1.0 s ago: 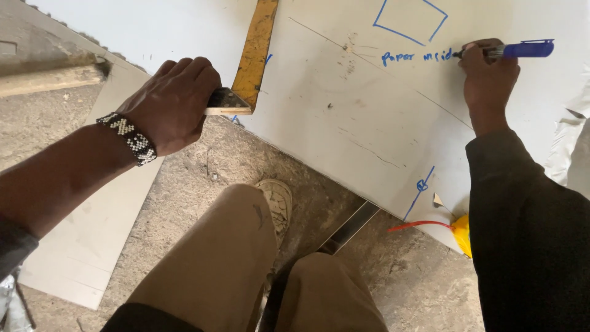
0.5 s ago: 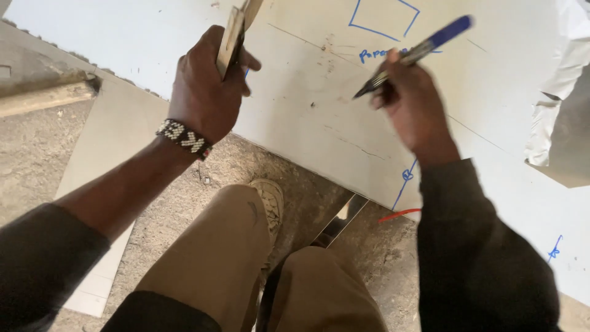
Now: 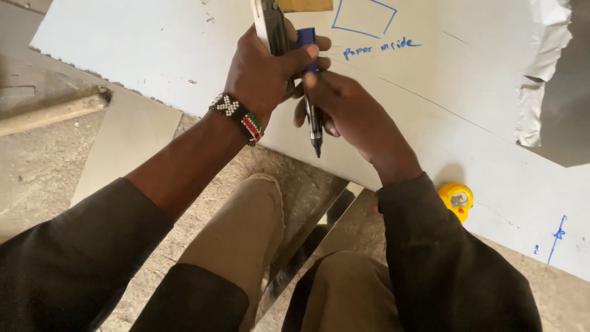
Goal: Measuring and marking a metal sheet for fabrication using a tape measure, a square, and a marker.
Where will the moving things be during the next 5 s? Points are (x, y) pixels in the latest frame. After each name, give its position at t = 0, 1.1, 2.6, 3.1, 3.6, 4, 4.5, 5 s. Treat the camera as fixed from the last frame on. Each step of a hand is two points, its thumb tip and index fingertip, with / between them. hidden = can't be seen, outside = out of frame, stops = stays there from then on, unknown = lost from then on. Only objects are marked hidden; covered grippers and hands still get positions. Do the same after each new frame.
yellow try square: (278, 17) (280, 43) (305, 66) (338, 109) (351, 121) (357, 123) (361, 145) (391, 78)
blue marker: (312, 92) (413, 114) (384, 148) (460, 185) (484, 210) (478, 266) (439, 245) (545, 213)
yellow tape measure: (454, 200) (454, 200) (454, 200) (440, 197) (445, 212) (452, 253) (422, 230) (496, 198)
large white-coated metal sheet: (369, 66) (369, 66) (369, 66) (369, 66) (369, 66) (386, 70) (392, 88) (422, 77)
left hand: (317, 46)/(294, 40) (294, 50)/(279, 55) (309, 101)/(316, 92) (308, 162)/(320, 145) (318, 164)/(325, 152) (316, 156)/(323, 146) (309, 159)/(322, 153) (322, 105)/(345, 91)
right hand: (303, 82)/(305, 108) (443, 108)/(431, 105) (367, 161)/(379, 150) (447, 189)/(464, 175) (463, 198)/(460, 199) (473, 242)/(463, 240) (451, 223)/(432, 221) (534, 190)/(527, 202)

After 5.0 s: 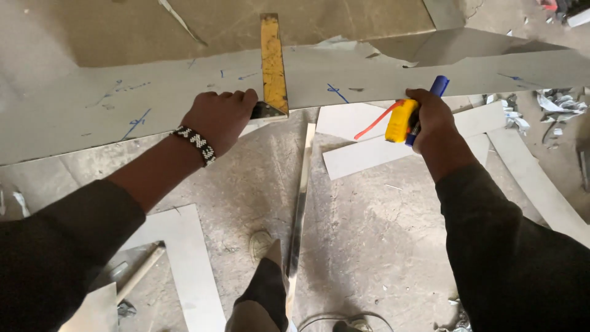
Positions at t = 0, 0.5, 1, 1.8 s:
yellow try square: (273, 74) (237, 51) (188, 59) outside
blue marker: (429, 107) (407, 79) (345, 76) (585, 30)
yellow tape measure: (401, 121) (373, 105) (322, 92) (522, 57)
large white-coated metal sheet: (304, 74) (315, 74) (300, 87) (411, 63)
left hand: (234, 121)/(246, 101) (193, 88)/(208, 72) (125, 91)/(147, 85) outside
right hand: (411, 96)/(415, 108) (385, 71)/(389, 80) (326, 81)/(319, 87) (556, 24)/(539, 33)

